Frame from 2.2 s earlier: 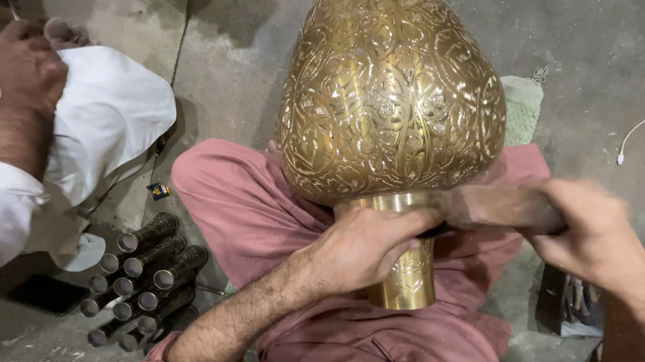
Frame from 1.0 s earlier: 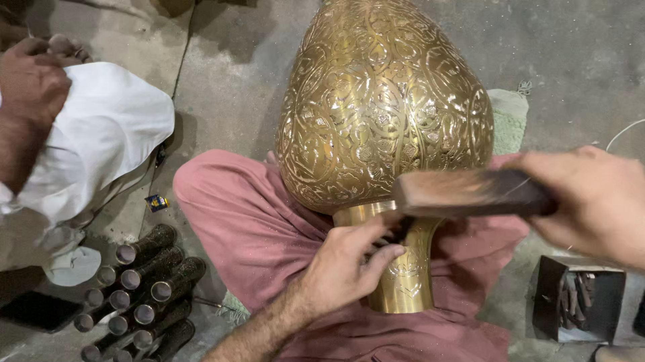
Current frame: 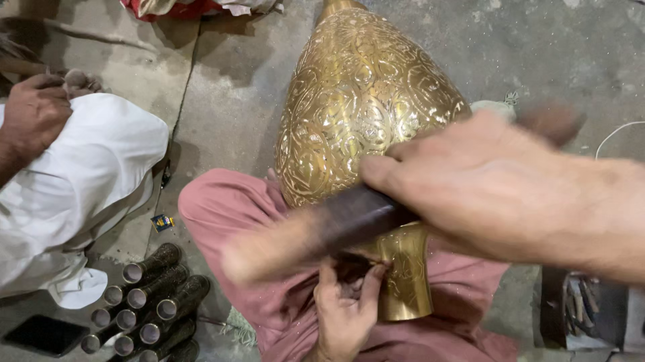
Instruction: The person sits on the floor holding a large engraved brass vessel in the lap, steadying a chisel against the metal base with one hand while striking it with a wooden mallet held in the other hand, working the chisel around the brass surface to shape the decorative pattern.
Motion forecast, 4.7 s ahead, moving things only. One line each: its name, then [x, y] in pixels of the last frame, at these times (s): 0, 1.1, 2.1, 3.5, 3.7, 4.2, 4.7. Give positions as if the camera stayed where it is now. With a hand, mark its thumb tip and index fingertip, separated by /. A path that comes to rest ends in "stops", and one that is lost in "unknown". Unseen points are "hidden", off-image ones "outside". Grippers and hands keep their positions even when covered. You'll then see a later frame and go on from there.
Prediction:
wooden mallet stick: [393, 199] [390, 206] [464, 179] [517, 173] [514, 183] [473, 204] [484, 204]
small dark metal chisel: [358, 258] [357, 263] [381, 244] [407, 227] [403, 231] [433, 223] [433, 229]
left hand: [378, 272]/[365, 257] [377, 267]/[359, 248] [391, 251]/[380, 238] [408, 259]/[401, 225] [410, 257]/[405, 219] [428, 242]/[437, 205] [424, 243]/[436, 212]
right hand: [420, 205]/[411, 185] [427, 212]/[409, 181] [456, 198]/[438, 174] [498, 194]/[481, 163] [511, 218]/[512, 173] [478, 234]/[487, 213] [510, 219]/[504, 192]

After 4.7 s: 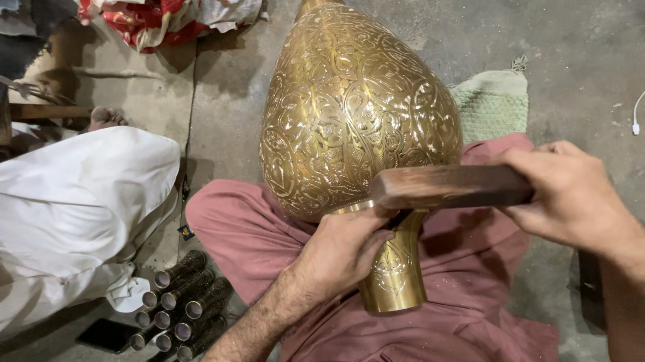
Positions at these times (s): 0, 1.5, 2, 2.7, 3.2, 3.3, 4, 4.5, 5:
wooden mallet stick: [469, 186] [462, 185] [497, 156] [451, 166] [439, 164] [439, 148] [407, 161] [404, 151] [426, 162]
small dark metal chisel: [396, 220] [397, 223] [385, 213] [373, 211] [354, 230] [346, 230] [356, 223] [355, 221] [362, 228]
left hand: [388, 235]/[398, 202] [384, 244]/[398, 219] [378, 225]/[382, 196] [377, 231]/[365, 196] [368, 241]/[353, 226] [365, 241]/[349, 219] [368, 235]/[354, 213] [371, 236]/[356, 224] [374, 236]/[357, 224]
right hand: [499, 199]/[488, 171] [502, 210]/[495, 169] [474, 209]/[482, 164] [486, 183]/[485, 156] [469, 161]/[473, 143] [477, 157]/[475, 132] [441, 179]/[417, 127] [447, 168]/[431, 142] [456, 155]/[450, 138]

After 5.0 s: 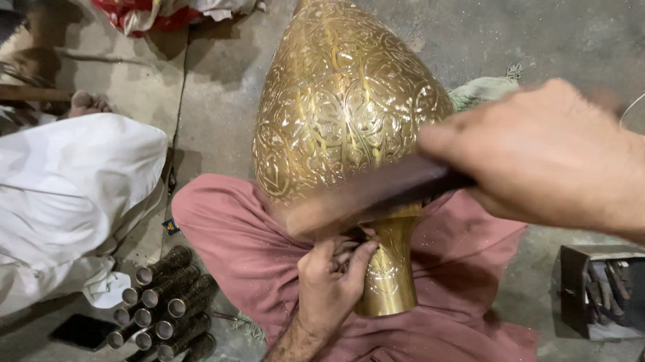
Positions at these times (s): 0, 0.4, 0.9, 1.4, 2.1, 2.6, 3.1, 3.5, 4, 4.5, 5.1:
wooden mallet stick: [428, 173] [414, 172] [440, 174] [497, 180] [462, 191] [461, 224] [493, 241] [462, 194] [403, 170] [444, 161] [422, 161]
small dark metal chisel: [358, 235] [359, 231] [385, 220] [412, 216] [376, 227] [434, 246] [436, 243] [342, 231] [350, 231] stops
left hand: [370, 244]/[353, 231] [373, 246]/[356, 230] [385, 242]/[377, 216] [397, 241]/[409, 204] [388, 246]/[377, 206] [397, 255]/[442, 234] [405, 251]/[440, 227] [363, 244]/[352, 225] [364, 247]/[349, 240] [364, 243]/[358, 222] [363, 244]/[351, 227]
right hand: [459, 167]/[454, 150] [452, 187]/[434, 159] [470, 184]/[462, 159] [494, 219]/[497, 191] [464, 233]/[472, 201] [460, 255]/[474, 232] [484, 264]/[501, 232] [467, 224]/[473, 194] [439, 189]/[419, 153] [469, 190]/[470, 148] [451, 176]/[434, 151]

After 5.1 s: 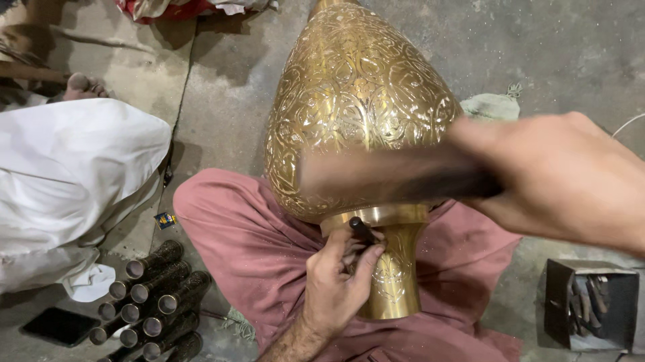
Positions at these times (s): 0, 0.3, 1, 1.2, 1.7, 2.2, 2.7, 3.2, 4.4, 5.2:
wooden mallet stick: [443, 171] [463, 175] [458, 182] [462, 185] [494, 199] [531, 167] [553, 159] [510, 181] [556, 160] [498, 196]
small dark metal chisel: [364, 232] [365, 239] [374, 241] [391, 232] [413, 225] [416, 227] [413, 225] [418, 226] [402, 223] [411, 225]
left hand: [377, 249]/[365, 231] [377, 249]/[364, 236] [387, 252]/[373, 235] [393, 249]/[385, 224] [404, 246]/[410, 211] [402, 250]/[412, 213] [401, 252]/[411, 213] [404, 251]/[415, 218] [395, 244]/[399, 208] [394, 246]/[407, 214]
right hand: [472, 187]/[456, 162] [464, 183]/[456, 160] [477, 191]/[464, 168] [479, 194]/[470, 173] [484, 218]/[484, 194] [494, 215]/[495, 191] [493, 209]/[503, 194] [486, 214]/[479, 183] [500, 194]/[507, 173] [490, 211]/[489, 197]

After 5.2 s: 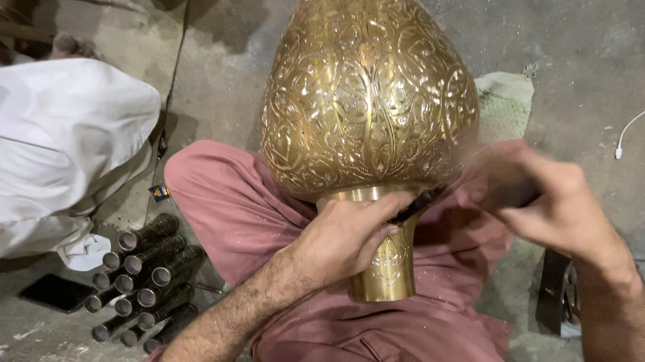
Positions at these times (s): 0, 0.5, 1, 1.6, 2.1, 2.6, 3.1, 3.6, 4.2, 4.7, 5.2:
wooden mallet stick: [506, 181] [469, 158] [450, 150] [482, 153] [504, 138] [509, 168] [469, 182] [509, 194] hidden hidden hidden
small dark metal chisel: [412, 208] [373, 208] [364, 220] [379, 212] [378, 202] [413, 211] [408, 212] [351, 201] [359, 211] [332, 199] [337, 161]
left hand: [392, 229]/[409, 196] [380, 230]/[368, 203] [376, 235]/[363, 212] [385, 234]/[376, 202] [379, 230]/[374, 190] [397, 233]/[410, 198] [396, 233]/[402, 195] [361, 223]/[354, 188] [366, 231]/[359, 200] [344, 219]/[336, 191] [351, 180]/[339, 151]
right hand: [496, 197]/[496, 182] [488, 172]/[490, 148] [457, 162]/[450, 132] [495, 165]/[479, 141] [484, 189]/[493, 149] [498, 198]/[502, 162] [502, 206]/[497, 176] [456, 210]/[468, 203] outside [408, 278]/[418, 260] [420, 219]/[427, 199]

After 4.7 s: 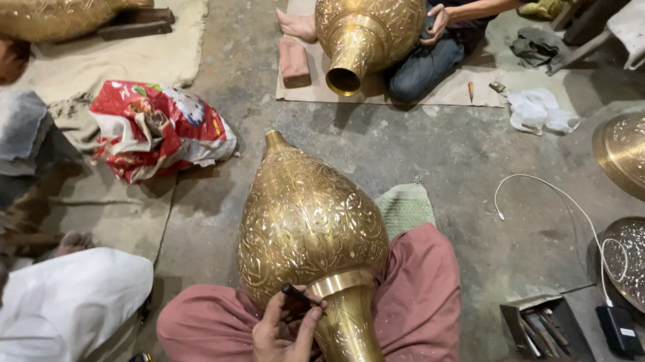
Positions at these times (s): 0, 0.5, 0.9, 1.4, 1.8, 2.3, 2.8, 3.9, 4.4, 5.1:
wooden mallet stick: hidden hidden hidden hidden [466, 292] [438, 254] [368, 245] [369, 239] [379, 241] [405, 271]
small dark metal chisel: [300, 297] [300, 270] [321, 245] [348, 237] [318, 262] [329, 296] [331, 302] [343, 286] [342, 292] [371, 284]
left hand: [313, 310]/[302, 289] [313, 280]/[300, 262] [333, 256]/[318, 238] [360, 250]/[347, 229] [335, 280]/[323, 263] [344, 309]/[333, 293] [347, 310]/[331, 292] [355, 305]/[338, 287] [354, 307]/[337, 289] [369, 306]/[367, 276]
right hand: [370, 342]/[371, 322] [370, 296]/[370, 279] [383, 276]/[382, 261] [411, 286]/[410, 272] [435, 314]/[439, 301] [422, 289]/[423, 269] [385, 248]/[376, 229] [399, 246]/[388, 236] [391, 244]/[375, 233] [423, 289]/[417, 268]

